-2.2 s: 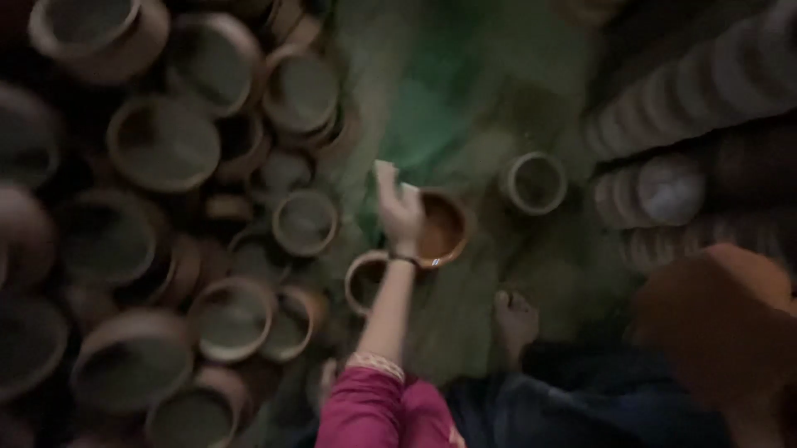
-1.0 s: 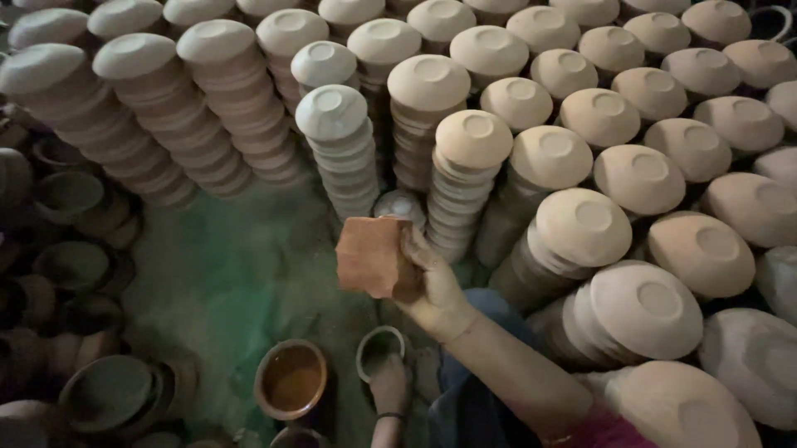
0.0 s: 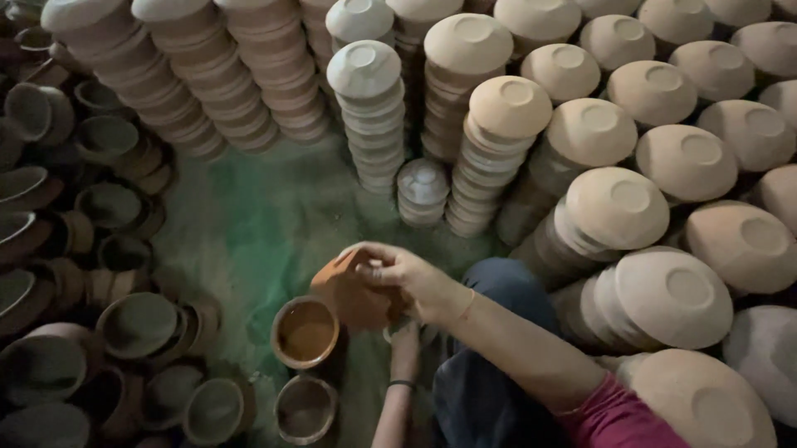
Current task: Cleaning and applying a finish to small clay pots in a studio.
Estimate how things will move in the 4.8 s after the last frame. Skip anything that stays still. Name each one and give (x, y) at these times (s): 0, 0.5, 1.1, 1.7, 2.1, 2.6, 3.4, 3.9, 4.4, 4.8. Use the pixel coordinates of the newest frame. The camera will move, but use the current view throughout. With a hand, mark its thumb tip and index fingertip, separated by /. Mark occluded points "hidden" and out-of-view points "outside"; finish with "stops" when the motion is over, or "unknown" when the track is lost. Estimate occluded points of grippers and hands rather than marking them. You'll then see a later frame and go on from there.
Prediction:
orange-stained sponge: (355, 292) (355, 292) (358, 277) (362, 272) (363, 272) (360, 268) (385, 315) (381, 356) (391, 339) (374, 345)
small pale clay pot: (406, 329) (413, 333) (409, 328) (410, 326) (412, 328) (414, 328) (373, 372) (320, 413) (330, 417) (327, 437)
left hand: (419, 328)/(419, 324) (434, 350)/(435, 338) (426, 341)/(423, 334) (421, 337)/(421, 333) (427, 332)/(430, 325) (432, 337)/(433, 329) (369, 379)/(379, 354) (345, 397)/(355, 373) (351, 403)/(361, 378) (338, 414)/(352, 378)
right hand: (362, 262)/(347, 254) (359, 272)/(343, 262) (367, 262)/(351, 248) (371, 253)/(355, 242) (373, 251)/(358, 241) (372, 246)/(354, 235) (386, 294)/(371, 287) (372, 351)/(362, 338) (382, 348)/(372, 335) (380, 365)/(362, 353)

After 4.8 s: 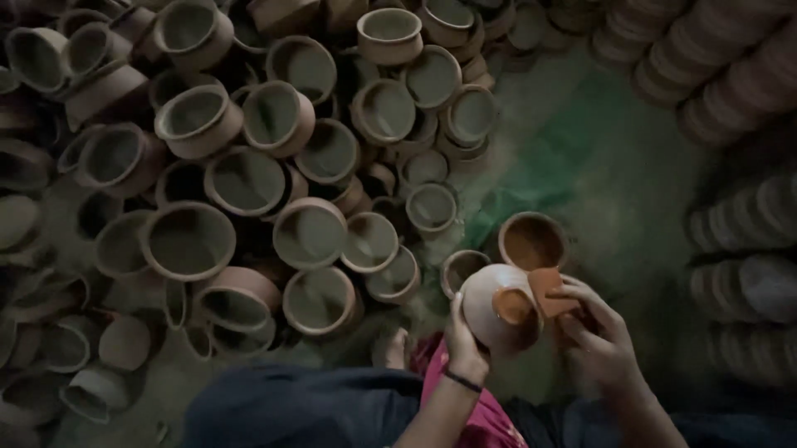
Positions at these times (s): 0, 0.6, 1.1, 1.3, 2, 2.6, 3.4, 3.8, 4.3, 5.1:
orange-stained sponge: (550, 292) (556, 286) (564, 262) (540, 320) (544, 314) (513, 331) (499, 380) (502, 386) (523, 372) (546, 298)
small pale clay pot: (498, 309) (507, 295) (509, 297) (504, 284) (488, 285) (470, 289) (445, 290) (440, 292) (442, 299) (477, 316)
left hand: (456, 291)/(482, 283) (438, 292)/(488, 283) (428, 286)/(488, 275) (428, 284)/(480, 271) (441, 287)/(463, 276) (427, 281)/(450, 275) (405, 286)/(420, 277) (399, 288)/(413, 274) (415, 288)/(419, 275) (472, 299)/(476, 294)
right hand: (562, 314)/(554, 289) (552, 314)/(556, 289) (553, 290)/(556, 264) (531, 334)/(528, 324) (545, 308)/(548, 293) (573, 285)/(575, 280) (498, 393)/(518, 366) (509, 396)/(520, 365) (523, 370)/(522, 358) (549, 316)/(551, 312)

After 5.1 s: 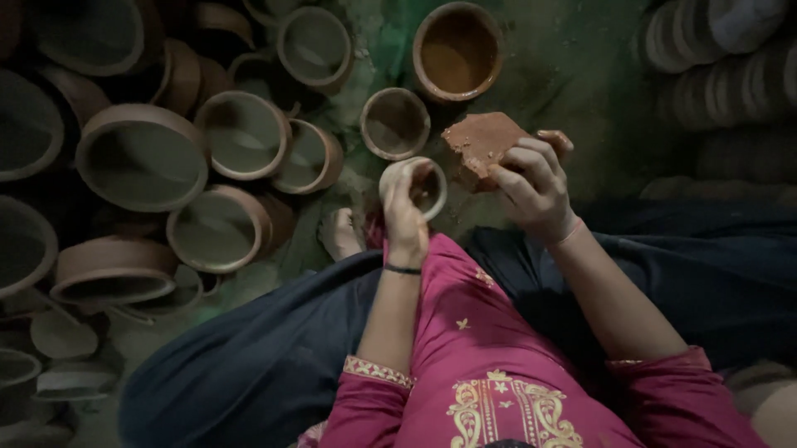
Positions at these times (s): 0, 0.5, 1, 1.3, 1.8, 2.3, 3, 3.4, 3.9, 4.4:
orange-stained sponge: (487, 147) (436, 126) (411, 124) (427, 128) (434, 122) (459, 132) (433, 128) (474, 157) (422, 138) (488, 144)
small pale clay pot: (416, 189) (410, 192) (392, 192) (409, 195) (398, 209) stops
left hand: (403, 172)/(407, 162) (378, 171)/(372, 172) (432, 188)/(423, 182) (438, 208)/(437, 210) (427, 216)/(427, 217) (396, 136)/(375, 129) (387, 141)/(360, 117) (387, 142)/(362, 118) (388, 147)/(365, 125) (391, 139)/(372, 124)
right hand: (494, 175)/(494, 174) (443, 123)/(446, 102) (399, 152)/(399, 106) (426, 144)/(416, 113) (433, 136)/(416, 110) (465, 160)/(440, 139) (446, 124)/(441, 111) (482, 148)/(488, 140) (425, 159)/(423, 150) (486, 160)/(493, 146)

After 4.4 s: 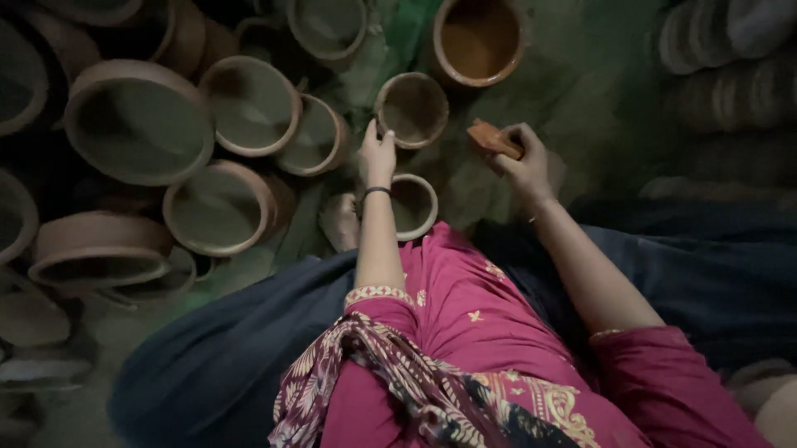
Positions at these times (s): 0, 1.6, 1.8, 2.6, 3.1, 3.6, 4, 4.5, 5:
orange-stained sponge: (493, 141) (572, 64) (594, 41) outside (610, 23) (589, 29) outside (468, 30) (472, 25)
small pale clay pot: (406, 207) (406, 207) (406, 207) (415, 204) (413, 202) (415, 200) (444, 195) (412, 202) (417, 201)
right hand: (492, 157)/(499, 142) (594, 54)/(596, 39) (609, 52)/(616, 9) (635, 44)/outside (670, 10)/outside (611, 21)/outside (515, 7)/outside (490, 19)/(472, 8) outside

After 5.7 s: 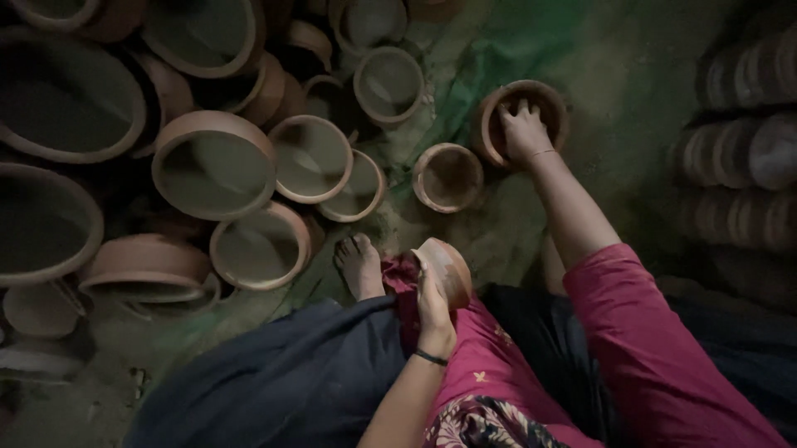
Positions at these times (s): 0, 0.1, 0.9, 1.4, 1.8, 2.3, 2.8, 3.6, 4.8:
orange-stained sponge: (513, 118) (512, 116) (518, 111) (495, 103) (513, 101) (513, 105) (546, 100) (529, 280) (534, 223)
small pale clay pot: (442, 275) (441, 273) (434, 262) (441, 258) (445, 256) (443, 258) (452, 259) (462, 245) (504, 265)
left hand: (420, 264)/(427, 257) (420, 265)/(426, 258) (423, 259)/(437, 253) (429, 251)/(433, 245) (433, 247)/(432, 243) (432, 249)/(430, 245) (422, 242)/(432, 233) (417, 233)/(462, 211) (478, 266)/(479, 284)
right hand: (505, 139)/(499, 107) (509, 140)/(501, 109) (519, 102)/(512, 97) (509, 99)/(498, 76) (511, 110)/(514, 61) (518, 115)/(515, 67) (546, 88)/(533, 77) (520, 305)/(506, 284) (536, 237)/(520, 209)

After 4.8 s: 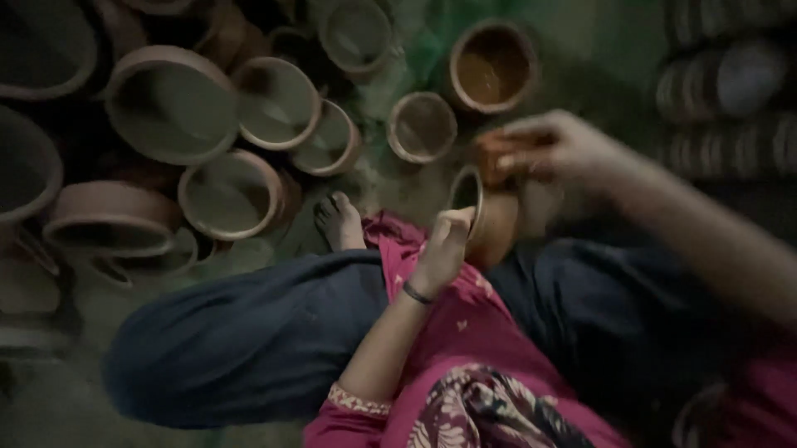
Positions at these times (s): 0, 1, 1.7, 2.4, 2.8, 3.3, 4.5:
orange-stained sponge: (501, 156) (500, 169) (510, 202) (587, 105) (499, 95) (390, 163) (404, 168)
small pale clay pot: (483, 218) (468, 212) (475, 215) (407, 162) (420, 118) (434, 159) (424, 138)
left hand: (456, 218)/(461, 241) (427, 195)/(469, 197) (366, 221)/(437, 247) (367, 151)/(385, 138) (397, 155)/(402, 159) (412, 168)/(382, 137) (392, 165)/(378, 138)
right hand: (503, 167)/(486, 145) (509, 204)/(492, 168) (504, 199)/(495, 202) (634, 84)/(601, 72) (511, 70)/(505, 50) (398, 187)/(378, 172) (396, 187)/(401, 156)

